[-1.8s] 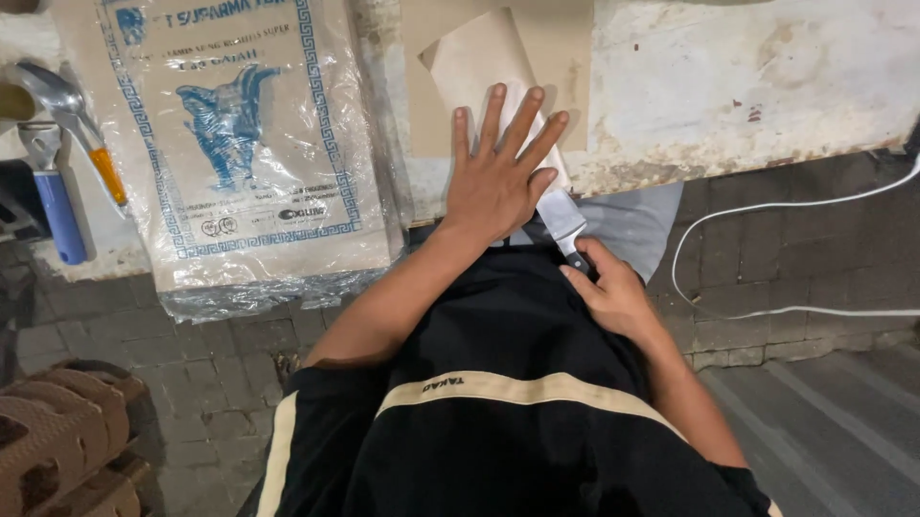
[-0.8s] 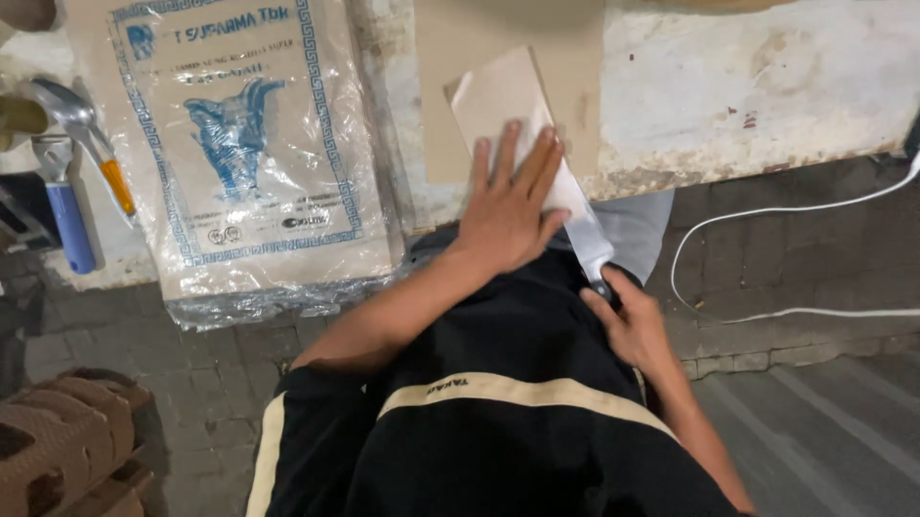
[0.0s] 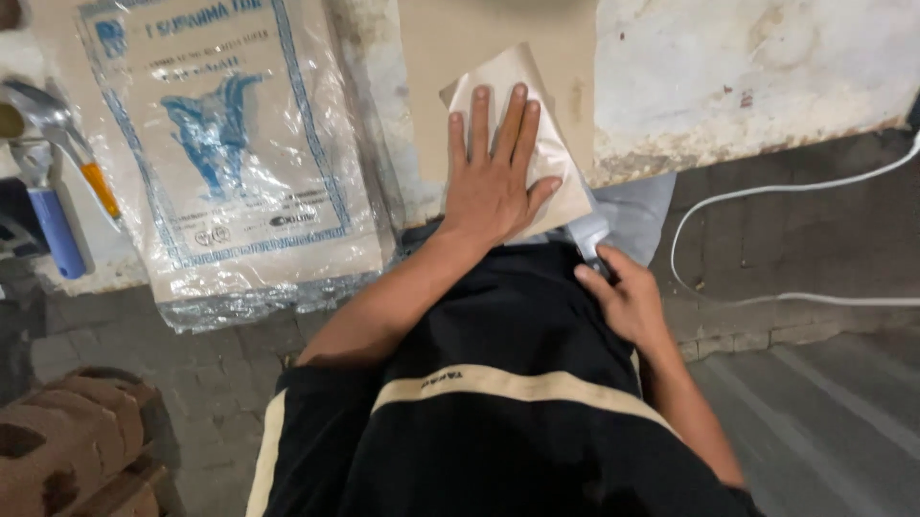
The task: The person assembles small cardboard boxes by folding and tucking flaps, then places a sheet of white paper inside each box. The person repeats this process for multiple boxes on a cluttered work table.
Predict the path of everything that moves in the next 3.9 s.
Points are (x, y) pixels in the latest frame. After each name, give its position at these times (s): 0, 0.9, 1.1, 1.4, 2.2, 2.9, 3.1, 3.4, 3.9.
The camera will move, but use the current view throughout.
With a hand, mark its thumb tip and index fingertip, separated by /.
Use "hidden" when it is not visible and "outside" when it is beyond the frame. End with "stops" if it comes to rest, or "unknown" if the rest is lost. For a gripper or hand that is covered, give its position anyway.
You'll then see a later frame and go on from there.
kitchen knife with black handle: (582, 225) (581, 222) (587, 226) (592, 210) (619, 213) (592, 202) (575, 183) (659, 176) (590, 113)
small glossy paper liner: (520, 144) (526, 140) (523, 146) (523, 149) (516, 149) (513, 162) (515, 163) (513, 162) (506, 148)
left hand: (566, 180)/(536, 106) (573, 164)/(539, 86) (572, 165)/(532, 86) (575, 168)/(530, 85) (544, 150)/(519, 89) (531, 152)/(527, 98) (539, 157)/(534, 98) (538, 159)/(528, 96) (498, 130)/(487, 50)
right hand: (582, 276)/(588, 254) (577, 264)/(580, 244) (583, 270)/(589, 253) (582, 260)/(590, 240) (620, 284)/(624, 262) (595, 267)/(606, 242) (575, 249)/(586, 230) (624, 251)/(636, 236) (621, 176)/(639, 143)

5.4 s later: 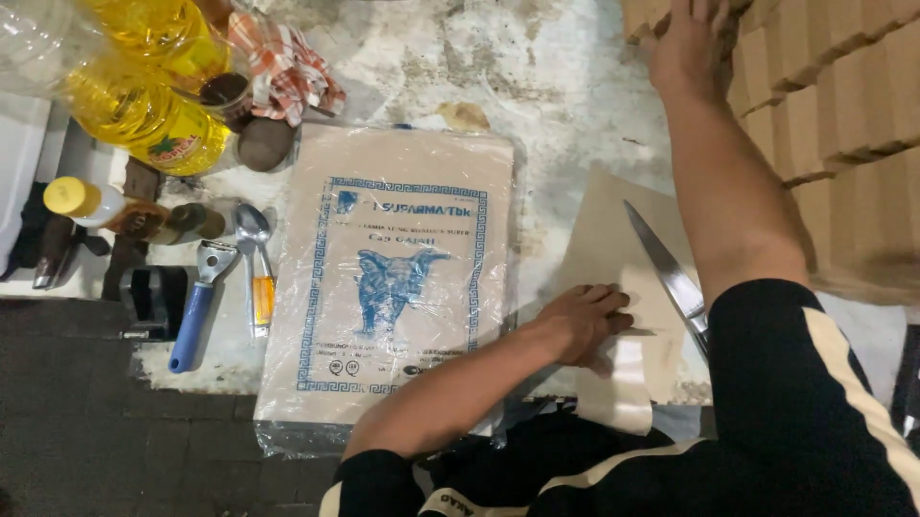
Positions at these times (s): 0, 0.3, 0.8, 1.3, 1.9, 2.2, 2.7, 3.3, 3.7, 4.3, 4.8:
small glossy paper liner: (615, 366) (614, 372) (590, 277) (524, 181) (464, 251) (464, 251) (464, 251) (461, 257) (472, 311) (652, 331) (641, 336)
small brown cardboard box: (654, 17) (666, 26) (707, 239) (658, 309) (609, 308) (617, 318) (624, 312) (637, 315) stops
left hand: (608, 371)/(630, 324) (605, 368)/(617, 349) (584, 290)/(600, 270) (461, 191)/(460, 160) (590, 369)/(609, 311) (566, 261)/(571, 256) (597, 180)/(579, 197) (466, 299)/(442, 218) (452, 276)/(450, 256) (582, 312)/(604, 277) (589, 385)/(563, 352)
right hand: (648, 35)/outside (676, 38)/(690, 8) (726, 306)/(762, 285) (653, 369)/(657, 356) (642, 356)/(677, 314) (635, 340)/(659, 306) (633, 361)/(659, 346) (685, 331)/(713, 302) (678, 346)/(699, 316) (671, 338)/(701, 308) (669, 340)/(669, 337)

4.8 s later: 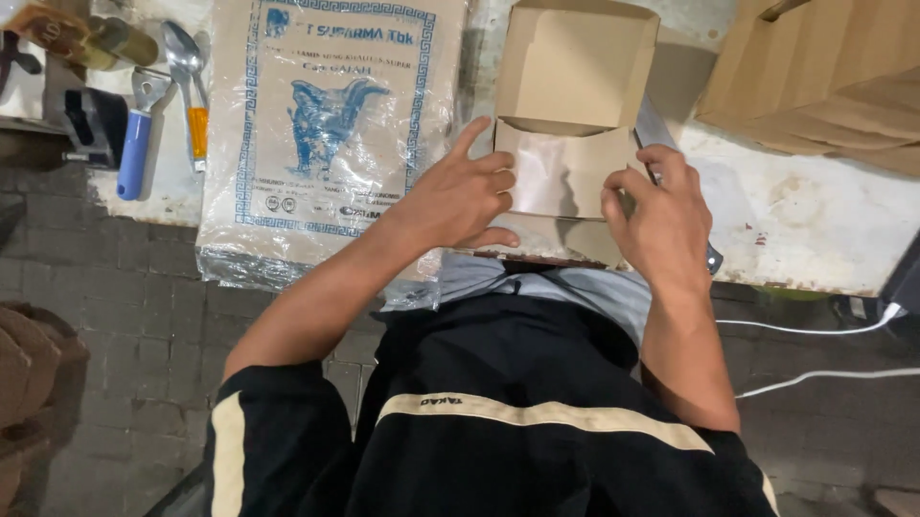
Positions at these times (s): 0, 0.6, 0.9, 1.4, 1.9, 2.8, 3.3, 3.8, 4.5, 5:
small brown cardboard box: (563, 151) (563, 151) (563, 151) (569, 164) (563, 165) outside outside hidden hidden hidden
small brown cardboard box: hidden hidden hidden hidden hidden outside outside outside outside (666, 7)
left hand: (518, 237)/(497, 203) (511, 226)/(501, 194) (514, 80)/(487, 30) (493, 144)/(543, 129) (515, 211)/(527, 197) (411, 29)/outside outside unknown
right hand: (611, 193)/(612, 190) (600, 191)/(603, 179) (594, 219)/(639, 176) (584, 215)/(667, 177) (599, 225)/(656, 181) (570, 219)/(596, 165) (581, 198)/(593, 180) (590, 210)/(586, 202) (589, 231)/(587, 216) (605, 234)/(678, 195)

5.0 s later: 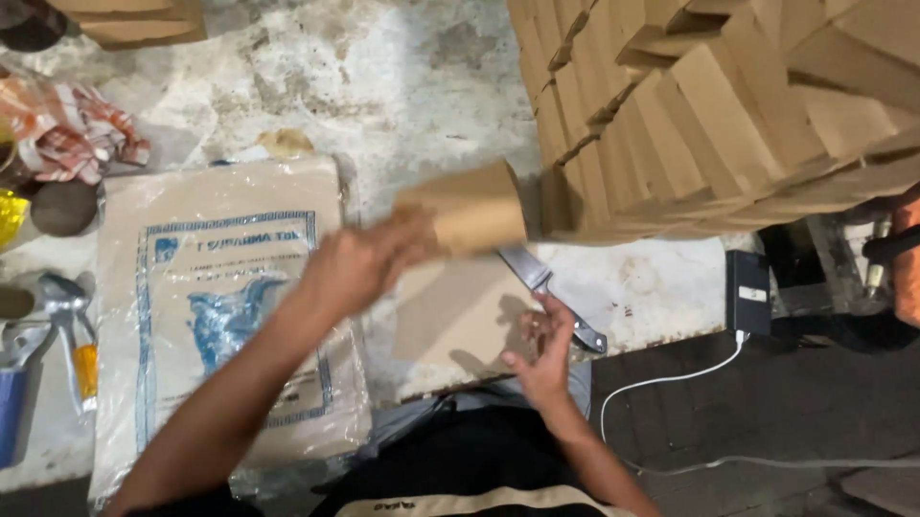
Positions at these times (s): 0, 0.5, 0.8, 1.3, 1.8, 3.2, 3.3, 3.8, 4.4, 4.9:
small glossy paper liner: (454, 352) (454, 352) (454, 352) (454, 352) (544, 345) (482, 331) (466, 311) (445, 323) (444, 325) (438, 333)
small brown cardboard box: (463, 211) (483, 327) (451, 282) (385, 268) (400, 270) (440, 298) stops
left hand: (415, 250)/(423, 224) (372, 249)/(393, 242) (361, 207)/(376, 217) (273, 188)/(281, 214) (291, 200)/(308, 213) (411, 347)/(392, 362) (399, 334)/(384, 340) (411, 340)/(385, 329) (426, 385)/(404, 362) (437, 386)/(410, 351)
right hand: (499, 353)/(544, 303) (549, 388)/(541, 293) (512, 355)/(531, 308) (455, 367)/(474, 314) (618, 364)/(617, 364) (542, 298)/(564, 277) (530, 280)/(568, 249) (485, 291)/(499, 272) (471, 340)/(491, 321) (480, 340)/(482, 312)

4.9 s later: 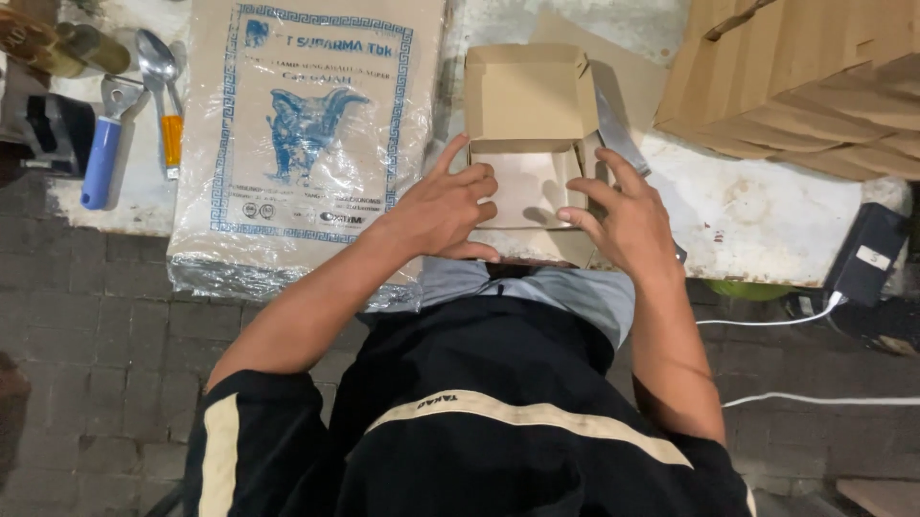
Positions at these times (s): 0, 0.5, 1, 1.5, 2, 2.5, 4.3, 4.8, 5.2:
small brown cardboard box: (528, 158) (528, 158) (540, 181) (532, 183) (533, 185) (525, 173) hidden hidden hidden
left hand: (501, 249)/(481, 208) (470, 72)/(452, 62) (506, 192)/(536, 161) (509, 236)/(518, 218) (513, 222)/(474, 167) (467, 182)/(452, 135) unknown
right hand: (560, 214)/(569, 186) (551, 241)/(609, 174) (571, 227)/(633, 179) (581, 234)/(626, 185) (586, 234)/(622, 201) (584, 244)/(602, 221) (559, 224)/(556, 216) (560, 219)/(564, 215) (603, 224)/(605, 215)

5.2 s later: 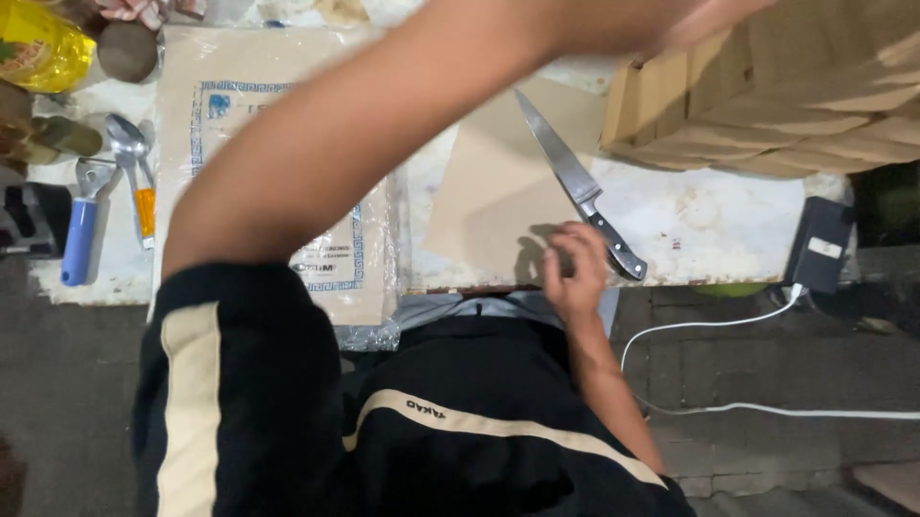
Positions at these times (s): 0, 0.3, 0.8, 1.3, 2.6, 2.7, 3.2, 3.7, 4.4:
large brown paper sheet: (510, 180) (518, 176) (494, 202) (479, 213) (477, 203) stops
right hand: (551, 248)/(552, 239) (589, 247)/(605, 211) (620, 239)/(622, 217) (602, 246)/(606, 232) (490, 274)/(494, 253) stops

